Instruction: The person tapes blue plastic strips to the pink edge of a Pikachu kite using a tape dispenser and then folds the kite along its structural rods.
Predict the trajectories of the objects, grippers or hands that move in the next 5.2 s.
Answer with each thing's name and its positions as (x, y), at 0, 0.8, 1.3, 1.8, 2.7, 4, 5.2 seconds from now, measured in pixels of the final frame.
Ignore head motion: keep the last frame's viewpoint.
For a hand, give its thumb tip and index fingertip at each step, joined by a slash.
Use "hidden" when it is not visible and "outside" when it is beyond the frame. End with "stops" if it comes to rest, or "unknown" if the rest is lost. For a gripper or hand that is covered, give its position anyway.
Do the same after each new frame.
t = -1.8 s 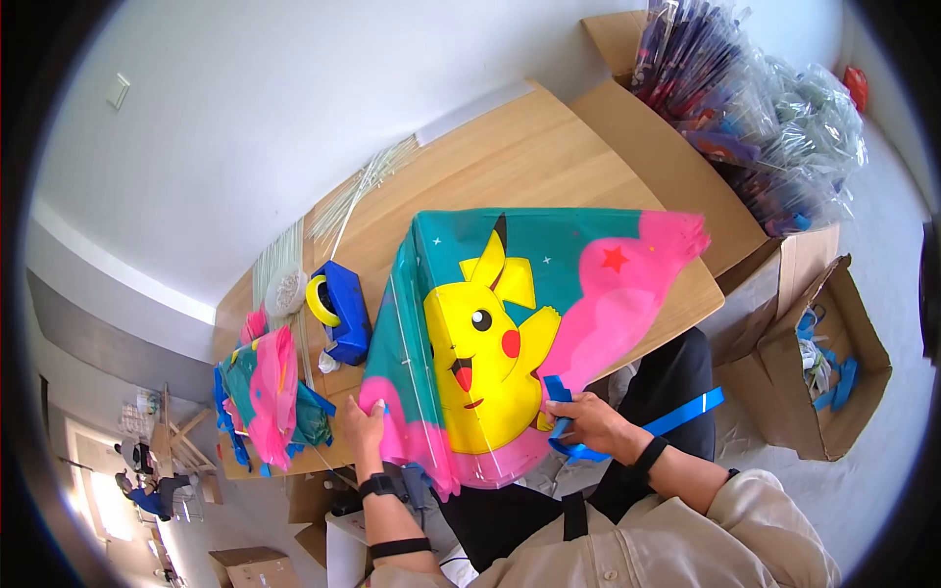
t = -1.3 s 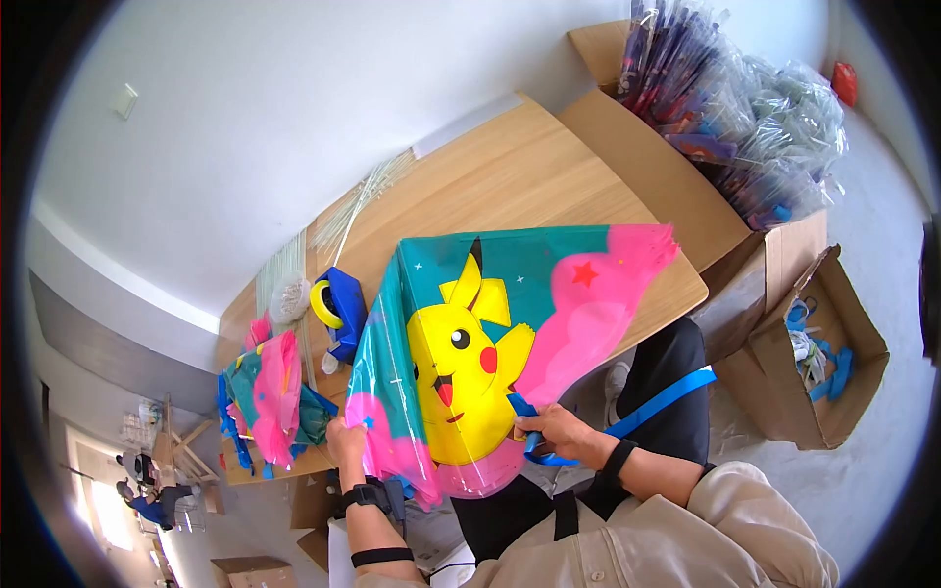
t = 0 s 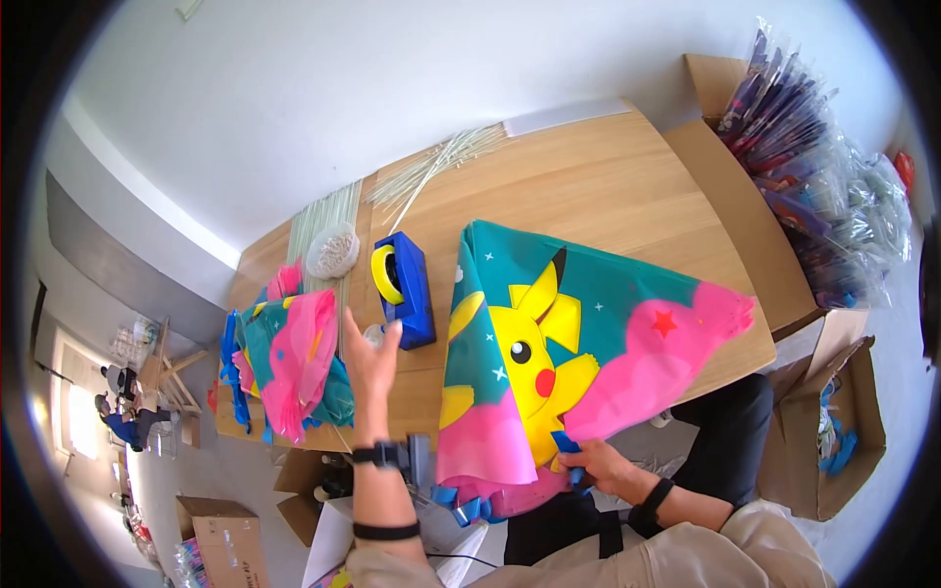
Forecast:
blue tape dispenser: (403, 288) (430, 237) (663, 193) (682, 209) stops
bunch of blue plastic strips: (569, 448) (582, 465) (585, 456) (584, 453) (609, 431) (644, 408) (683, 403)
left hand: (396, 326)/(344, 304) (432, 231)/(388, 184) (678, 182)/(644, 133) (704, 207)/(681, 155) (390, 341)/(385, 312) (434, 355)/(415, 347) (640, 358)/(646, 311)
right hand: (557, 455)/(554, 462) (573, 468)/(566, 476) (576, 459)/(573, 468) (578, 457)/(576, 466) (598, 437)/(595, 444) (634, 408)/(629, 418) (673, 405)/(670, 421)

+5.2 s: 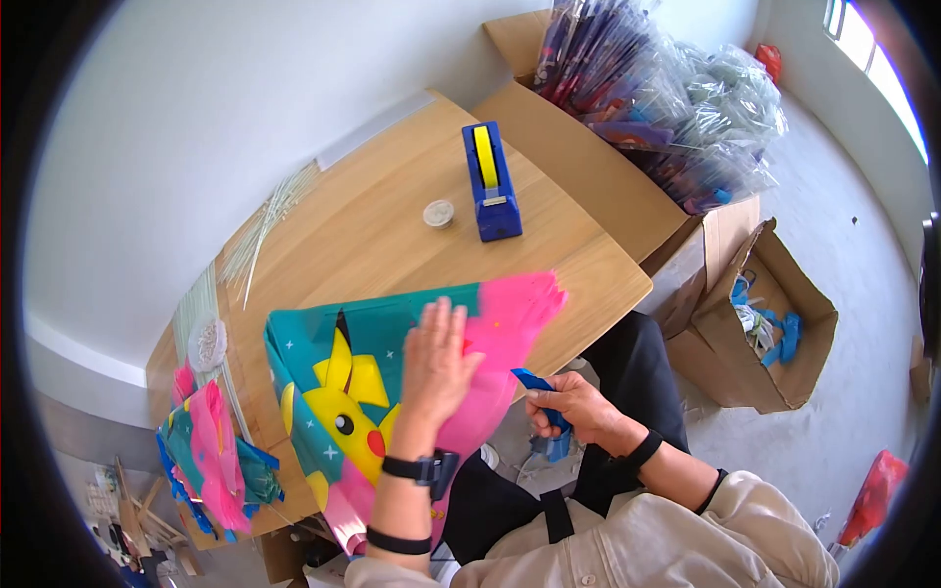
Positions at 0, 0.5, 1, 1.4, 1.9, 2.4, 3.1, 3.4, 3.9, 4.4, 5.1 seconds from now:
stack of Pikachu kites: (390, 390) (412, 361) (440, 337) stops
bunch of blue plastic strips: (540, 388) (543, 307) (536, 313) (539, 310) (532, 342) (534, 335) (545, 335) (549, 334) (536, 332) (535, 323) (537, 315)
left hand: (477, 356)/(459, 308) (517, 348)/(507, 303) (428, 243)/(431, 214) (463, 261)/(465, 251) (529, 336)/(529, 346) (531, 337)/(527, 343) (530, 335)/(523, 351) (532, 334)/(528, 346) (524, 314)/(515, 317) (528, 315)/(522, 306) (523, 334)/(534, 302)
right hand: (527, 394)/(532, 411) (541, 308)/(533, 325) (537, 318)/(529, 335) (539, 316)/(529, 329) (535, 353)/(528, 368) (545, 355)/(535, 366) (549, 350)/(536, 360) (555, 346)/(541, 350) (559, 340)/(549, 322) (558, 337)/(550, 319) (550, 343)/(546, 308)

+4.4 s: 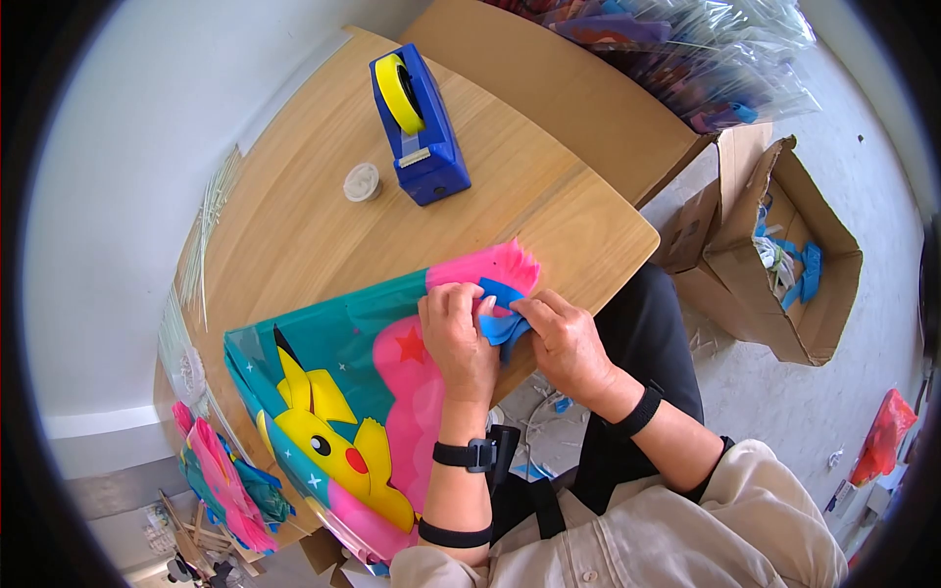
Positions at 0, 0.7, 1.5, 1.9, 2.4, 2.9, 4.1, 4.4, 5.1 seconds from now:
left hand: (491, 300)/(480, 292) (488, 325)/(496, 284) (485, 321)/(492, 284) (382, 204)/(359, 169) (408, 145)/(380, 135) (392, 158)/(360, 149) (458, 287)/(447, 278) (465, 299)/(450, 290) (471, 290)/(454, 288)
right hand: (534, 327)/(520, 307) (525, 336)/(514, 291) (523, 332)/(509, 283) stops

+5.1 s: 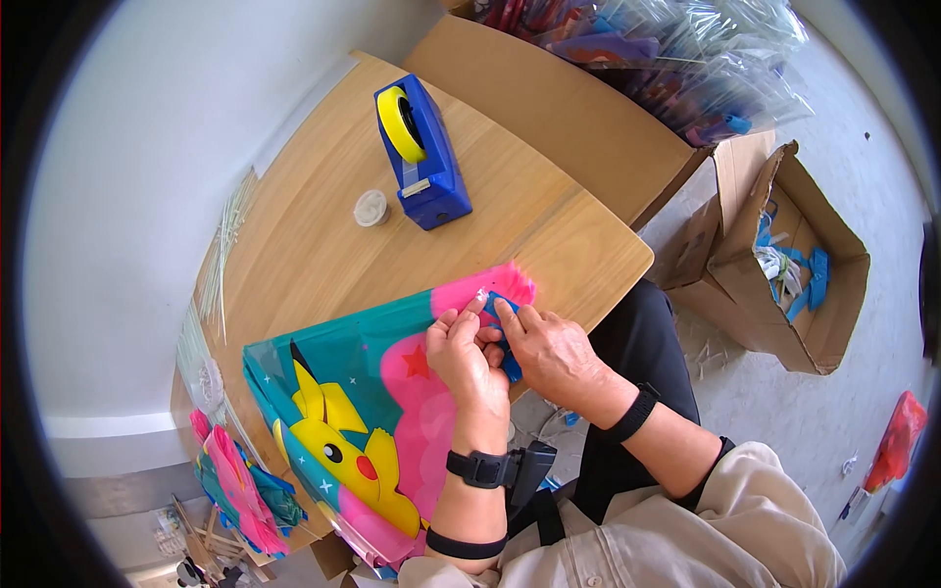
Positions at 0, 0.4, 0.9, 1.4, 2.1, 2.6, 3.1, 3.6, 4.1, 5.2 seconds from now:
stack of Pikachu kites: (368, 403) (368, 403) (368, 403) (359, 422) (372, 409) (362, 406) stops
bunch of blue plastic strips: (500, 316) (498, 316) (503, 316) (497, 353) (561, 337) (522, 354) (528, 366) (505, 323) stops
left hand: (472, 309)/(456, 307) (468, 314)/(441, 296) (458, 305)/(434, 280) (466, 339)/(428, 264) (453, 503)/(464, 484) (512, 354)/(504, 359) (504, 356)/(496, 356) (492, 315)/(477, 304) (490, 347)/(491, 312) (381, 222)/(372, 201)
right hand: (519, 350)/(506, 301) (514, 348)/(501, 299) (525, 345)/(512, 303) (533, 402)/(514, 377) (554, 344)/(534, 351) (517, 380)/(511, 389) (538, 368)/(525, 359) (540, 342)/(511, 319) (544, 341)/(516, 318) (524, 341)/(514, 308)

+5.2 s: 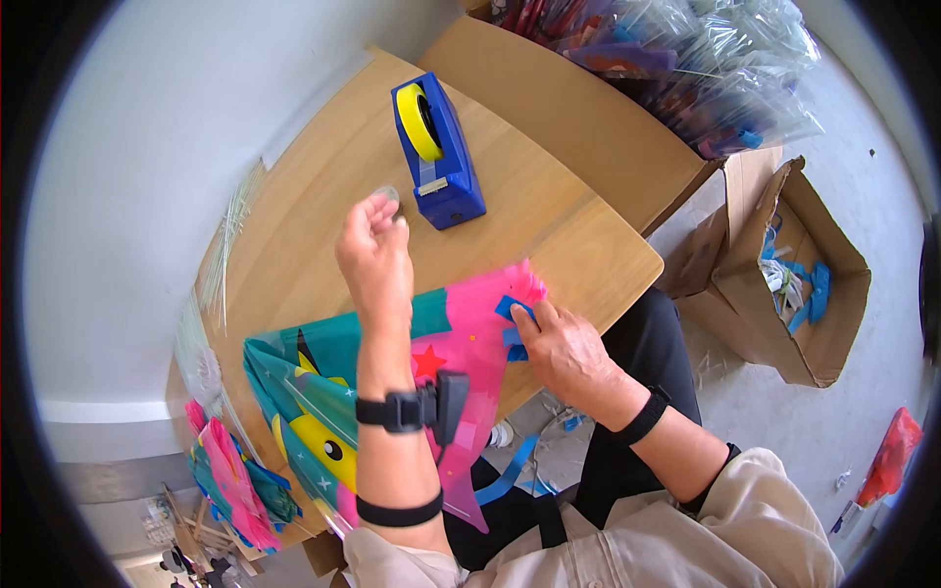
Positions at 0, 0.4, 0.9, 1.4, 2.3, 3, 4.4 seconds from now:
stack of Pikachu kites: (360, 404) (360, 404) (360, 404) (360, 404) (360, 404) (360, 404) (400, 424)
bunch of blue plastic strips: (513, 322) (513, 318) (514, 318) (513, 320) (519, 327) (521, 328) (574, 367)
left hand: (398, 219)/(390, 197) (421, 177)/(402, 165) (408, 190)/(388, 178) (461, 230)/(450, 231) (510, 284)/(524, 276) (509, 297)/(525, 273) (463, 388)/(479, 340)
right hand: (535, 344)/(526, 311) (536, 345)/(524, 307) (534, 346)/(525, 305) (535, 342)/(527, 308) (534, 344)/(527, 308) (533, 343)/(530, 313) (566, 368)/(554, 363)

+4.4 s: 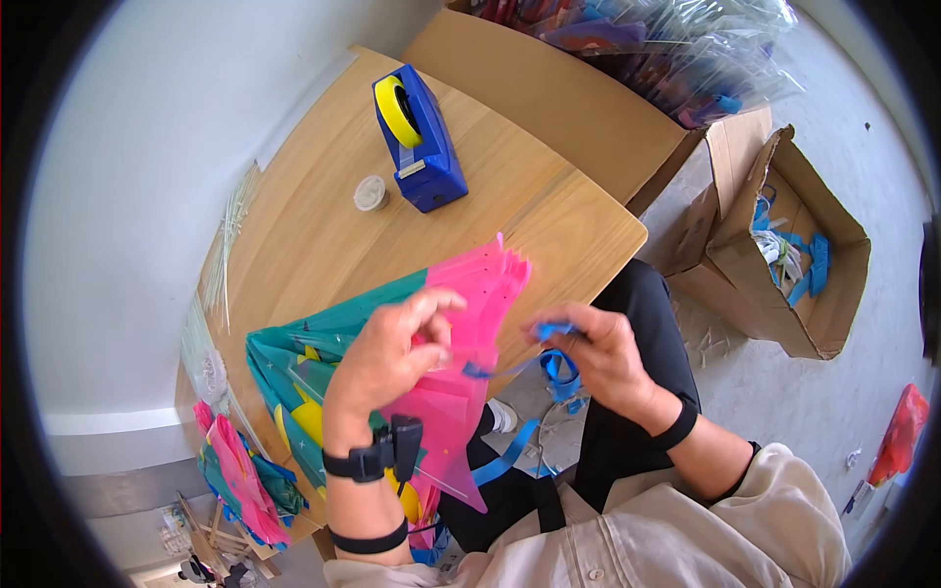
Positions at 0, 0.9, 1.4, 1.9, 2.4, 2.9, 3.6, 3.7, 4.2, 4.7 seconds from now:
bunch of blue plastic strips: (554, 334) (534, 328) (530, 327) (530, 325) (533, 325) (531, 327) (541, 317) (536, 319) (502, 315) (502, 310)
left hand: (445, 359)/(459, 311) (507, 326)/(501, 336) (505, 324)/(496, 338) (485, 319)/(488, 334) (488, 324)/(485, 341) (486, 326)/(483, 343) (489, 326)/(488, 336) (489, 326)/(489, 336) (481, 293)/(471, 297) (488, 292)/(476, 297)
right hand: (545, 335)/(534, 331) (527, 328)/(515, 336) (522, 333)/(516, 335) (524, 325)/(517, 326) (524, 331)/(521, 326) (523, 326)/(518, 320) (547, 301)/(536, 311) (541, 308)/(533, 323) (512, 329)/(518, 312) (521, 330)/(507, 296)

